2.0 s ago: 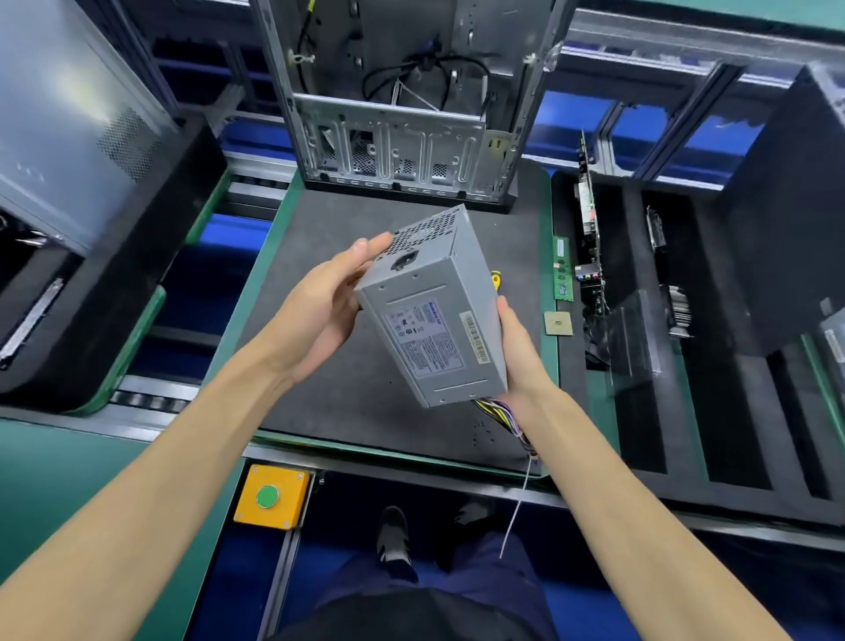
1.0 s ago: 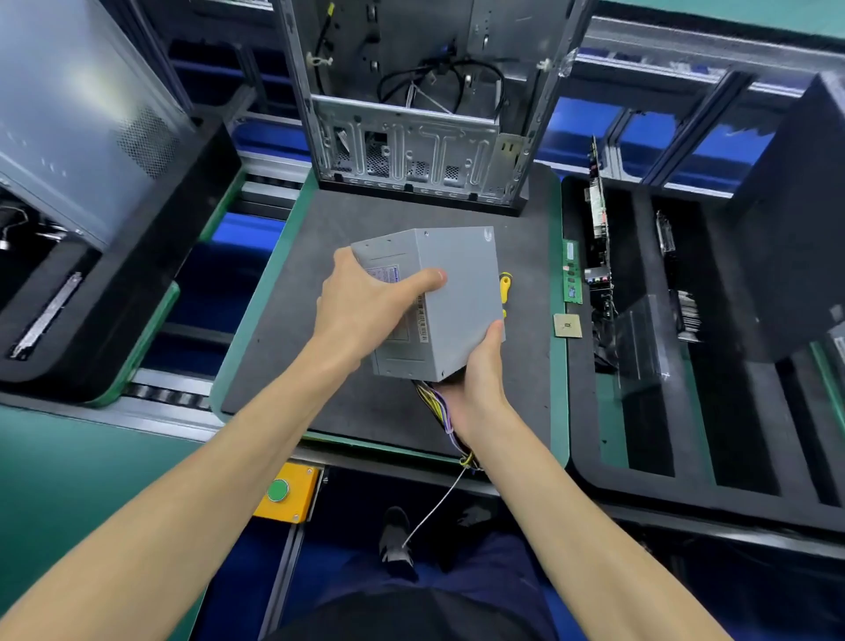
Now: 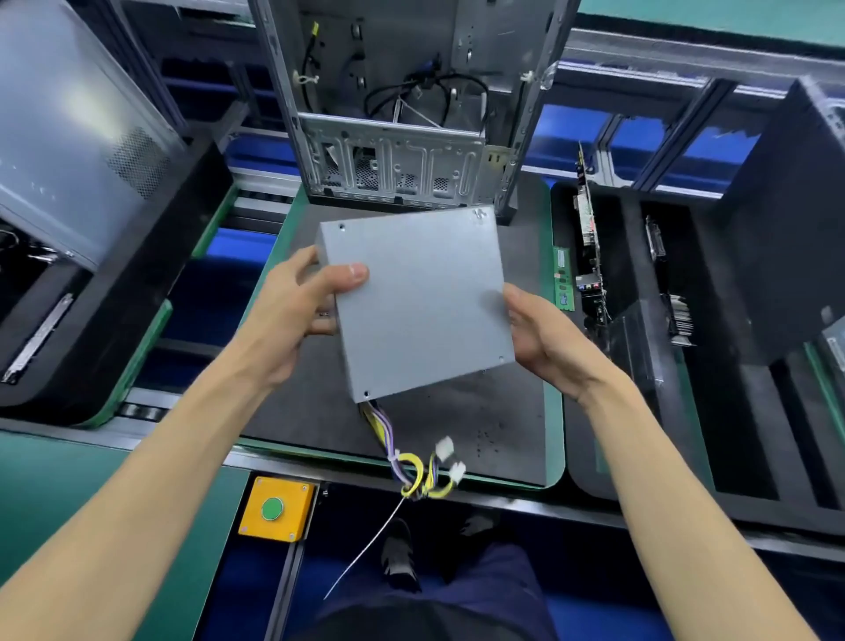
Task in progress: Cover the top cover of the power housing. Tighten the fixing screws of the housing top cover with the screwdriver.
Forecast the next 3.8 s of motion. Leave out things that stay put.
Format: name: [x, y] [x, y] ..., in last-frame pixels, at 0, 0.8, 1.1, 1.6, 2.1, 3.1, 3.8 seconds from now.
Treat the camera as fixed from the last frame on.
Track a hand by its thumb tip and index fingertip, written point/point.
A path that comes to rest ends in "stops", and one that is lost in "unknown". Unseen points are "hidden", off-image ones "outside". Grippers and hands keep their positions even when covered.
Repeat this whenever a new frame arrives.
grey metal power supply with cables: [417, 301] [403, 366] [401, 359] stops
yellow and black screwdriver: [492, 301] [492, 301] [492, 301] [488, 302] [448, 242] [408, 234] [390, 222]
left hand: [361, 279]/[359, 258] [373, 313]/[369, 357] [335, 304]/[340, 340] [321, 312]/[319, 310] [315, 309]/[319, 311] [340, 283]/[348, 284] [348, 297]/[339, 289]
right hand: [494, 289]/[466, 288] [444, 337]/[449, 351] [475, 300]/[474, 340] [491, 308]/[500, 318] [457, 252]/[452, 256] [424, 251]/[425, 245] [408, 232]/[413, 230]

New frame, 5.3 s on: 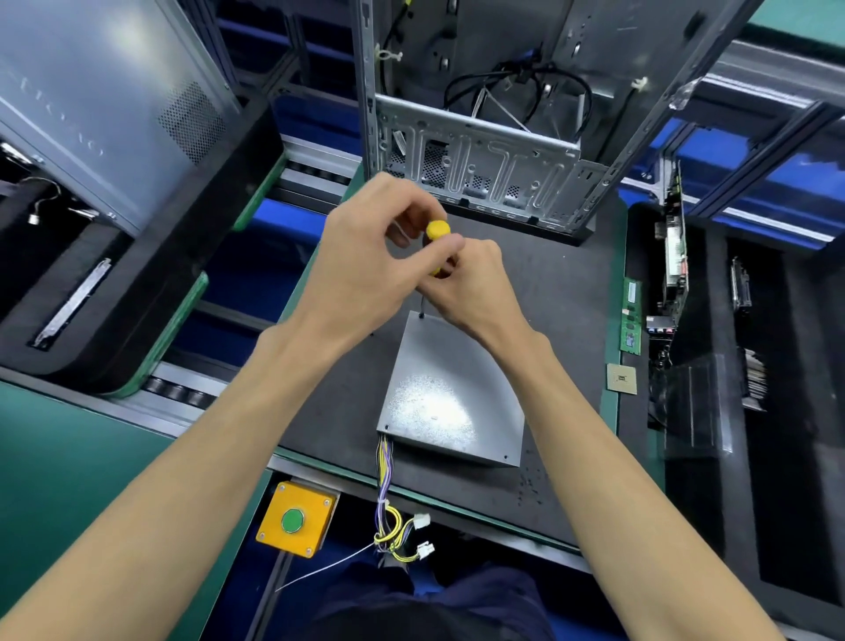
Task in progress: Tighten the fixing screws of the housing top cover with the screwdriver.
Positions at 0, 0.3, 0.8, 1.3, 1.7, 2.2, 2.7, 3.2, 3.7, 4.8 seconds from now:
yellow and black screwdriver: [434, 254] [437, 251] [429, 252] [434, 252] [427, 250] [429, 257] [453, 274] [427, 259] [436, 267] [500, 263]
small black screw: hidden hidden hidden hidden hidden hidden hidden hidden [384, 329] [397, 319]
left hand: [453, 236]/[438, 218] [443, 244]/[470, 220] [434, 242]/[459, 203] [438, 250]/[469, 217] [432, 251]/[456, 211] [366, 231]/[393, 220] [372, 319]/[377, 320] [367, 313]/[372, 312] [372, 327]/[388, 326] [390, 315]/[395, 310]
right hand: [407, 261]/[425, 283] [425, 270]/[423, 266] [414, 273]/[423, 258] [421, 275]/[424, 273] [414, 274]/[435, 270] [406, 270]/[433, 274] [418, 248]/[411, 272] [431, 228]/[408, 246] [424, 232]/[431, 238] [537, 218]/[541, 229]

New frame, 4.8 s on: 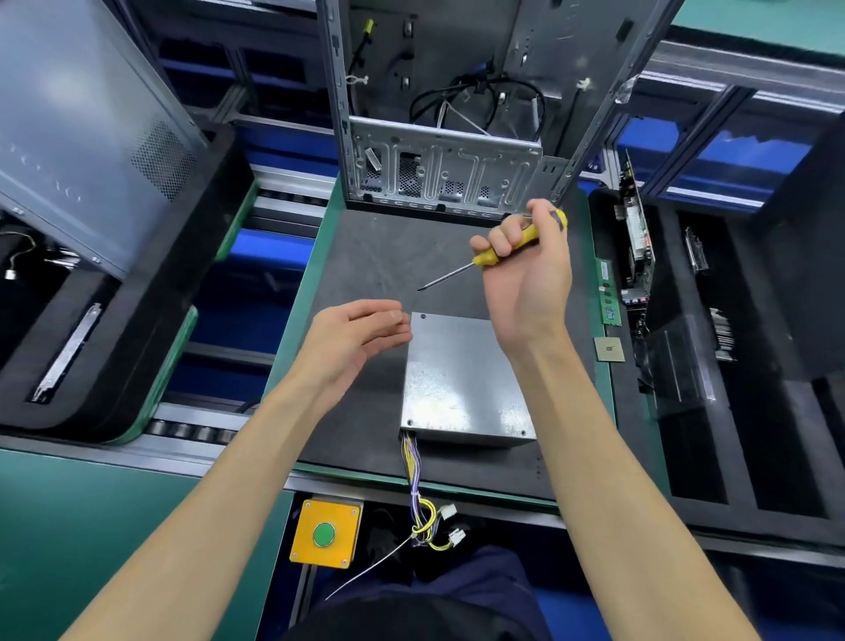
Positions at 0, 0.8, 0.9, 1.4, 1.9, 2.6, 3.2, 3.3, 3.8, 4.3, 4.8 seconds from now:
yellow and black screwdriver: [495, 254] [523, 271] [542, 267] [627, 277] [653, 326] [644, 361] [623, 374] [621, 376] [617, 390] [597, 399] [587, 402]
small black screw: [404, 320] [440, 297] [456, 294] [532, 296] [555, 350] [549, 402] [535, 409] [535, 410] [560, 446] [550, 452] [557, 456]
left hand: [396, 318]/[401, 312] [429, 302]/[441, 302] [443, 299]/[456, 299] [519, 301]/[533, 300] [543, 352]/[556, 347] [541, 408]/[556, 389] [525, 417]/[543, 392] [525, 419]/[543, 392] [500, 441]/[511, 420] stops
right hand: [522, 210]/[528, 218] [562, 224]/[571, 240] [583, 220]/[591, 234] [728, 239]/[691, 251] [748, 275]/[707, 291] [701, 302]/[667, 332] [678, 312]/[645, 341] [676, 315]/[640, 341] [651, 340]/[621, 363] [618, 352]/[591, 378] [609, 362]/[564, 386]

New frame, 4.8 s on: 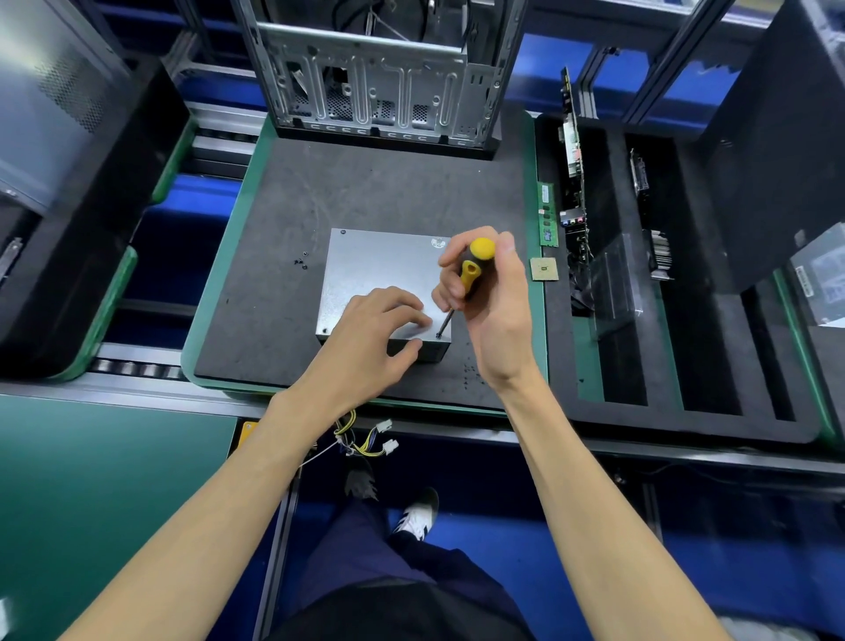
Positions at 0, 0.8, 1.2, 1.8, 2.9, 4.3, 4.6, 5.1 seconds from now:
yellow and black screwdriver: [466, 280] [428, 268] [456, 276] [447, 278] [449, 279] [464, 295] [455, 273] [375, 224]
left hand: [413, 341]/[425, 328] [447, 262]/[447, 247] [468, 269]/[468, 242] [440, 275]/[481, 250] [452, 275]/[474, 212] [495, 300]/[494, 269] [468, 273]/[482, 243] [384, 237]/[391, 201]
right hand: [484, 238]/[445, 267] [415, 282]/[416, 243] [431, 292]/[461, 288] [438, 289]/[438, 280] [437, 316]/[432, 299] [444, 331]/[448, 346] [428, 319]/[447, 336] [355, 232]/[343, 227]

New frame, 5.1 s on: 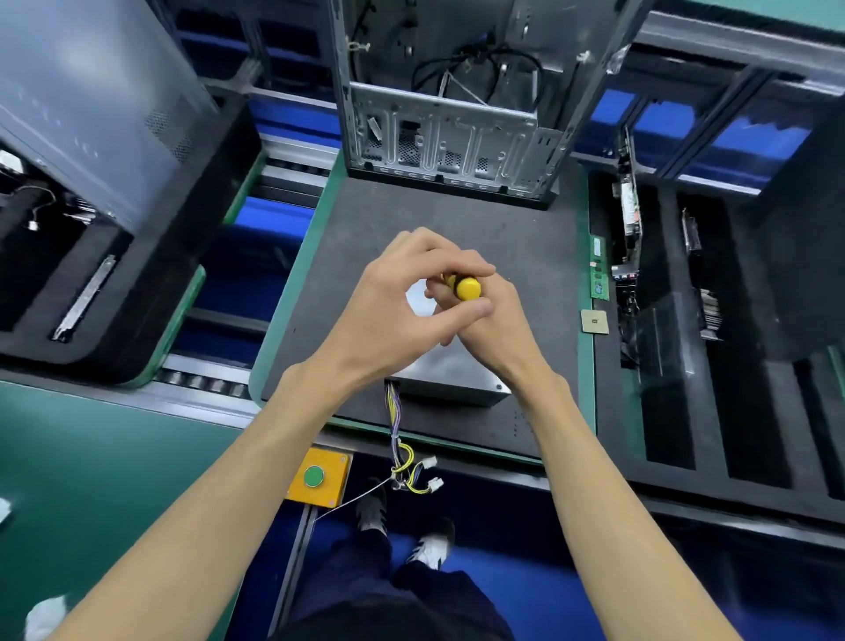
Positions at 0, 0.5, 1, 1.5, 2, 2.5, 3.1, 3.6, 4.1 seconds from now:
yellow and black screwdriver: [462, 287] [427, 240] [444, 238] [468, 229] [489, 243] [463, 265] [459, 257] [466, 253] [488, 270]
small black screw: hidden hidden hidden [384, 239] [404, 253] [378, 297] [355, 334] hidden hidden
left hand: [476, 303]/[486, 272] [326, 284]/[340, 274] [369, 286]/[362, 285] [383, 241]/[389, 237] [401, 253]/[407, 251] [351, 331]/[356, 329] [351, 295]/[357, 295] [380, 275]/[382, 265] [370, 302]/[373, 300]
right hand: [436, 287]/[429, 284] [423, 238]/[415, 245] [442, 237]/[435, 242] [462, 225]/[458, 229] [489, 237]/[477, 240] [461, 262]/[453, 264] [456, 255]/[449, 255] [463, 248]/[454, 251] [484, 267]/[475, 269]

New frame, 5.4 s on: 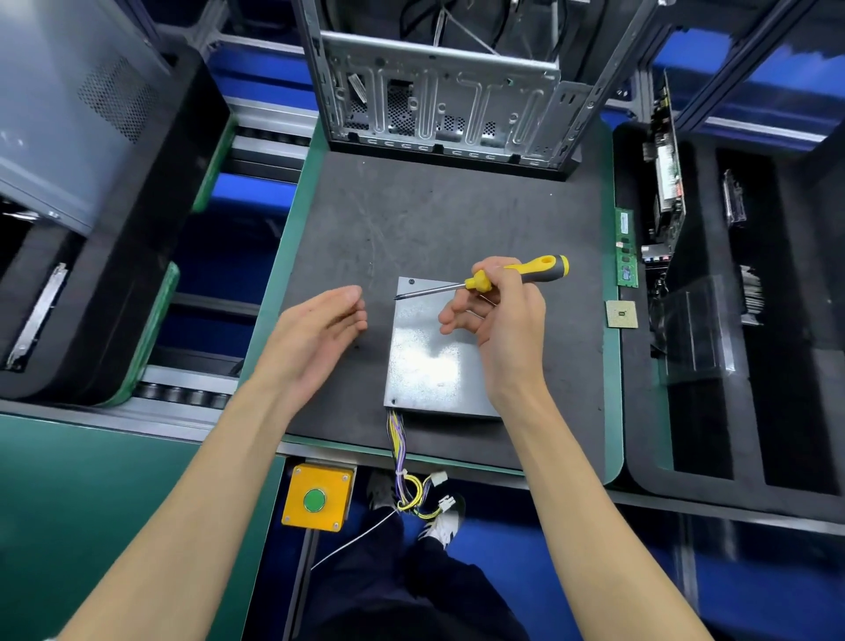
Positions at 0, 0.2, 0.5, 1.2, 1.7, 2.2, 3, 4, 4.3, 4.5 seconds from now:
yellow and black screwdriver: [485, 280] [481, 281] [490, 285] [513, 301] [456, 364] [430, 366] [391, 369] [385, 379] [386, 375] [392, 366]
small black screw: hidden [372, 300] [387, 309] [417, 326] [393, 430] [387, 428] [388, 426] [393, 427] [394, 423] hidden
left hand: [358, 296]/[363, 295] [371, 299]/[373, 297] [381, 313]/[385, 307] [413, 327]/[419, 324] [365, 400]/[378, 393] [367, 402]/[383, 393] [333, 364]/[353, 367] [409, 380]/[413, 349] [388, 383]/[422, 339] [395, 387]/[443, 349]
right hand: [482, 274]/[472, 278] [477, 272]/[467, 277] [487, 275]/[476, 280] [510, 286]/[499, 296] [425, 357]/[428, 382] [399, 361]/[398, 382] [346, 377]/[388, 381] [379, 388]/[388, 379] [397, 361]/[381, 360] [409, 378]/[385, 377]

